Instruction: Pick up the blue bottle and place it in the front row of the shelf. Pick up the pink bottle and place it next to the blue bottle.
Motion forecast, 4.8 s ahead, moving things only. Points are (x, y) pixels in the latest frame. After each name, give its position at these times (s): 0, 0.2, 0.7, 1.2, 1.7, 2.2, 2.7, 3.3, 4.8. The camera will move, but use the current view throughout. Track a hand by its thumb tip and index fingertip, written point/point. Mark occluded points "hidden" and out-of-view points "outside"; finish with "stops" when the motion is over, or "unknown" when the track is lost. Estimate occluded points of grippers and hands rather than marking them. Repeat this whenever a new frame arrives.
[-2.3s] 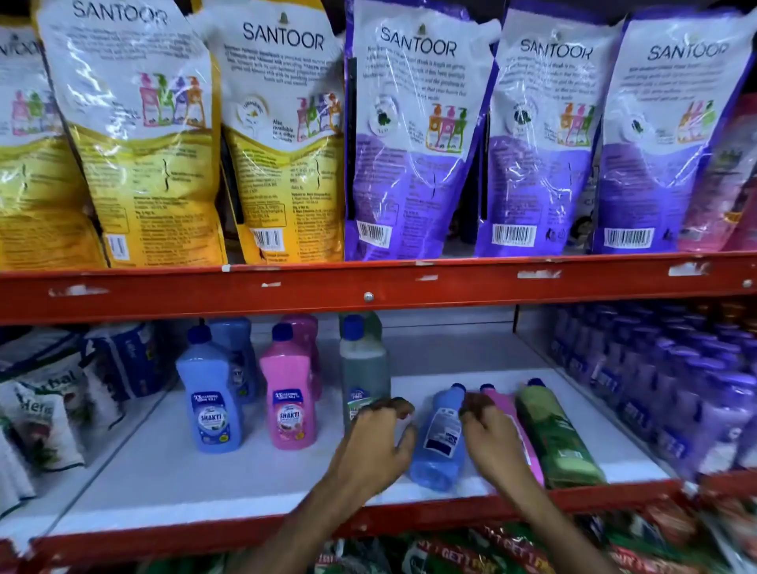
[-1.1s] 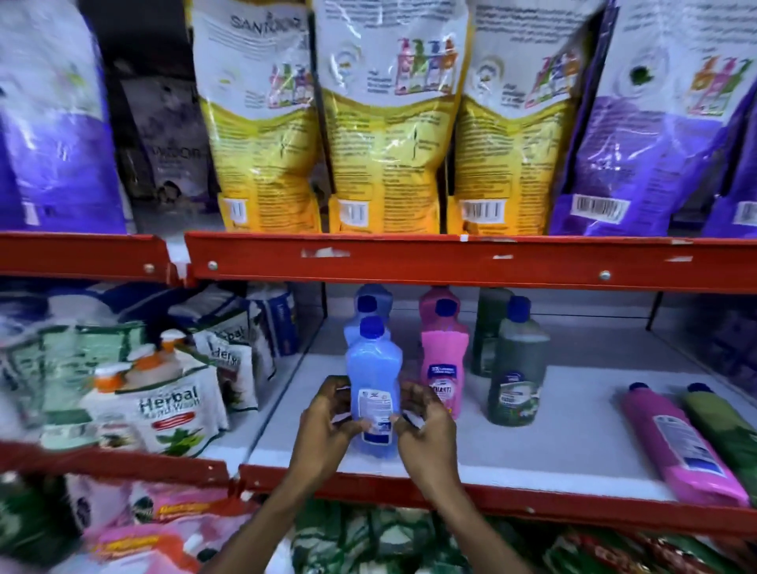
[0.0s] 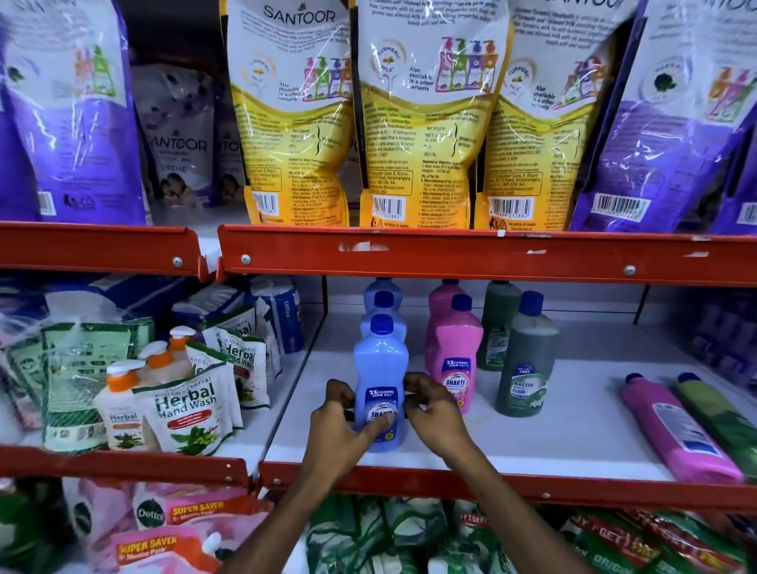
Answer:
pink Shakti cleaner bottle: (677, 431) (677, 431) (677, 431) (677, 431) (658, 428) (645, 405) (479, 386) (462, 393) (474, 401)
left hand: (392, 419)/(353, 407) (383, 427)/(362, 395) (376, 444)/(369, 411) (482, 438)/(479, 429) (664, 420)/(659, 442) (667, 416)/(652, 401) (473, 408)/(469, 373) (444, 421)/(449, 399) (528, 453)/(522, 428)
right hand: (410, 404)/(397, 384) (407, 420)/(396, 395) (398, 438)/(396, 409) (563, 424)/(558, 399) (702, 430)/(702, 438) (687, 413)/(680, 417) (498, 414)/(504, 393) (478, 447)/(469, 399) (585, 426)/(581, 393)

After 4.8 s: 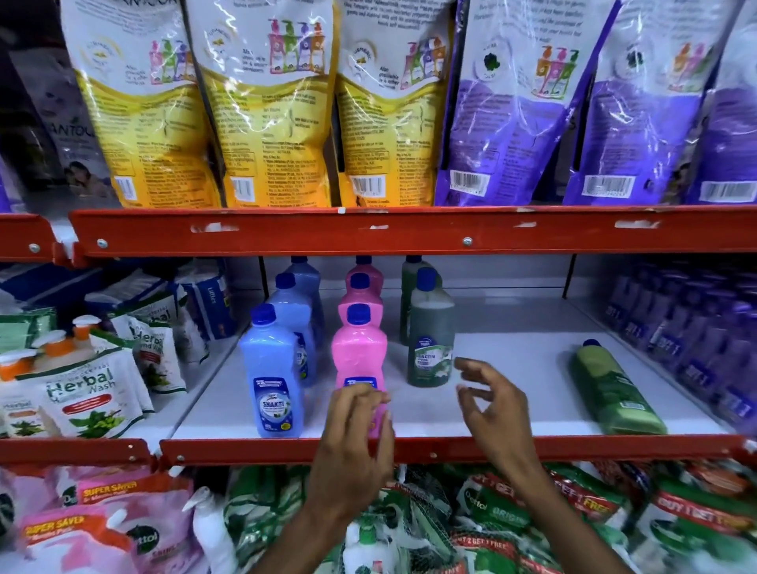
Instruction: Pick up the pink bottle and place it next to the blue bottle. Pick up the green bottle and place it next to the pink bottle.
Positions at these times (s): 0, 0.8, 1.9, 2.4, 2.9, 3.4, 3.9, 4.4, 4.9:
green cleaner bottle with blue cap: (615, 389) (607, 387) (444, 359) (442, 359) (441, 366) stops
left hand: (388, 415)/(384, 393) (599, 385)/(587, 397) (417, 391)/(427, 375) (445, 388)/(420, 366) (445, 407)/(426, 383) (434, 416)/(421, 388) (392, 415)/(336, 390) (374, 427)/(319, 392) (308, 410)/(255, 385)
right hand: (459, 389)/(458, 360) (632, 394)/(630, 400) (462, 390)/(467, 359) (465, 386)/(453, 354) (468, 403)/(455, 379) (465, 413)/(466, 375) (409, 413)/(468, 380) (417, 414)/(488, 383) (323, 409)/(376, 398)

